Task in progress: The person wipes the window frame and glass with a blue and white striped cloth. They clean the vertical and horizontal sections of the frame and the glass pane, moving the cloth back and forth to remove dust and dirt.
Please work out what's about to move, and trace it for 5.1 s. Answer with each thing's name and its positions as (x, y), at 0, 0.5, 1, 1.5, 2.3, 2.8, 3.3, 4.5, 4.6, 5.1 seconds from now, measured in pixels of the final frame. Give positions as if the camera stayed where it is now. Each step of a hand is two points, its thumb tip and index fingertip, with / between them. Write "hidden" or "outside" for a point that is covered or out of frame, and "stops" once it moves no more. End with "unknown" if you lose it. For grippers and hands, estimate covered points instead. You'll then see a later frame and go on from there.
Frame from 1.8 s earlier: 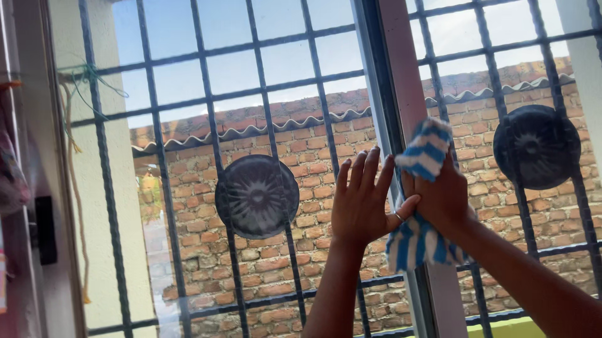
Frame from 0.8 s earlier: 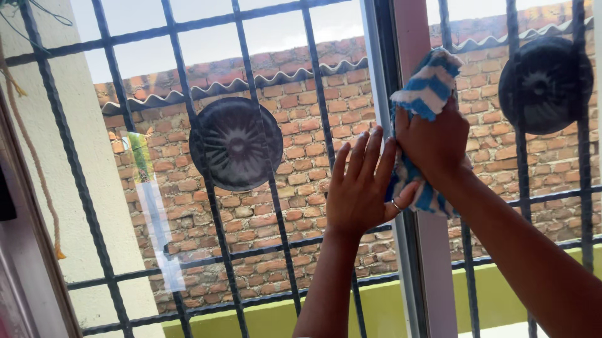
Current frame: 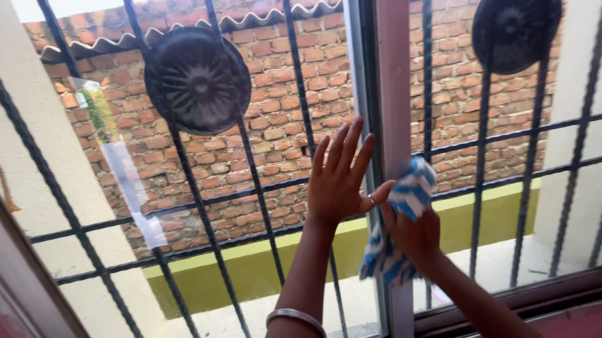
blue and white striped cloth: (401, 221) (392, 233) (393, 246) (401, 319) (399, 324) outside (397, 295) (400, 118) (396, 104) outside
left hand: (392, 183)/(369, 134) (383, 189)/(359, 140) (386, 199)/(363, 157) (383, 219)/(373, 192) (382, 229)/(379, 198) (395, 241)/(376, 199) (399, 243)/(377, 197) (387, 53)/(364, 18) (380, 37)/(363, 1) outside
right hand: (383, 194)/(393, 188) (381, 209)/(384, 202) (377, 230)/(384, 229) (388, 296)/(394, 290) (382, 303)/(389, 297) (382, 321)/(386, 317) (383, 277)/(388, 270) (382, 85)/(393, 77) (382, 74)/(389, 67) outside

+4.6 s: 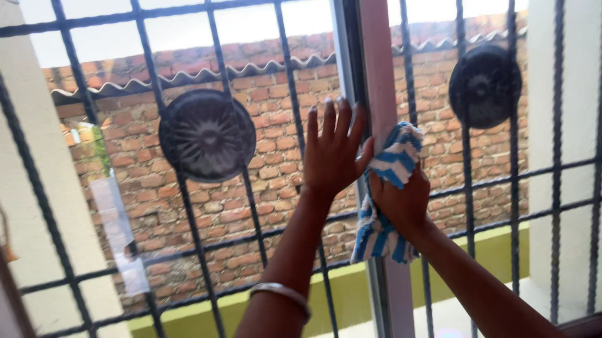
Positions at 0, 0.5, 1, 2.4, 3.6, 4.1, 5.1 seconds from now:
blue and white striped cloth: (390, 192) (382, 67) (373, 114) (386, 162) (396, 183) (405, 253) outside
left hand: (369, 135)/(352, 106) (355, 105)/(352, 80) (355, 103)/(336, 70) (363, 142)/(348, 116) (362, 200)/(356, 172) (362, 190)/(354, 160) (344, 255)/(341, 227)
right hand: (374, 164)/(381, 158) (354, 36)/(384, 15) (354, 80)/(381, 64) (370, 132)/(378, 125) (377, 152)/(392, 147) (388, 227)/(394, 224) outside/(375, 335)

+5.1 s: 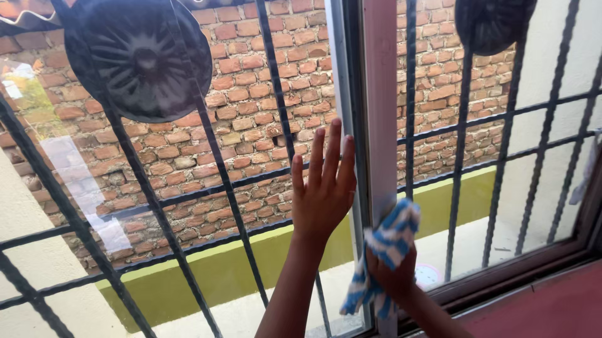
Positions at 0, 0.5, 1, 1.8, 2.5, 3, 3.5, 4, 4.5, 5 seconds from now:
blue and white striped cloth: (384, 256) (367, 237) (377, 323) (374, 319) (378, 327) (374, 285) (379, 282) (352, 271) (346, 267) (340, 265)
left hand: (349, 169)/(347, 139) (351, 215)/(348, 185) (355, 219)/(349, 188) (358, 223)/(352, 189) (345, 221)/(351, 190) (349, 233)/(350, 200) (350, 237)/(350, 206) (323, 315)/(317, 257) (307, 310)/(296, 256) (243, 290)/(228, 249)
right hand: (366, 247)/(368, 240) (356, 229)/(359, 222) (352, 289)/(353, 283) (361, 306)/(363, 299) (363, 313)/(365, 305) (361, 271)/(362, 264) (358, 278)/(377, 261) (322, 285)/(358, 249) (310, 285)/(346, 246) (304, 286)/(338, 242)

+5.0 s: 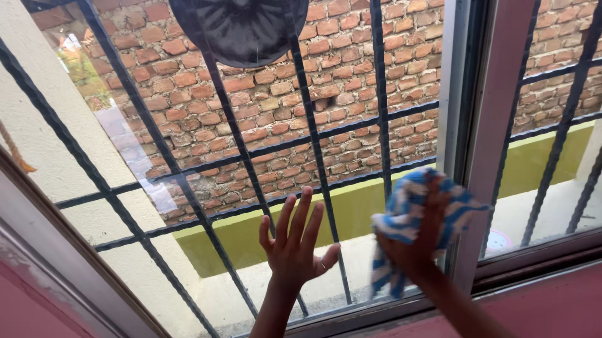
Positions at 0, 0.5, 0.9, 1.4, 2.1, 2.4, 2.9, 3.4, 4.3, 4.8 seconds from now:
blue and white striped cloth: (420, 225) (418, 224) (375, 265) (337, 253) (353, 252) (388, 191) (374, 207) (334, 243) (252, 230) (254, 234)
left hand: (337, 244)/(319, 206) (336, 240)/(318, 204) (308, 240)/(292, 208) (290, 250)/(278, 216) (273, 253)/(249, 215) (270, 249)/(248, 213) (267, 251)/(245, 217) (226, 256)/(211, 221) (200, 263)/(179, 231) (207, 297)/(145, 261)
right hand: (380, 243)/(420, 202) (372, 239)/(403, 197) (343, 272)/(351, 223) (309, 264)/(310, 218) (324, 262)/(317, 216) (345, 208)/(371, 159) (330, 220)/(352, 173) (293, 257)/(295, 205) (222, 257)/(208, 197) (224, 260)/(201, 211)

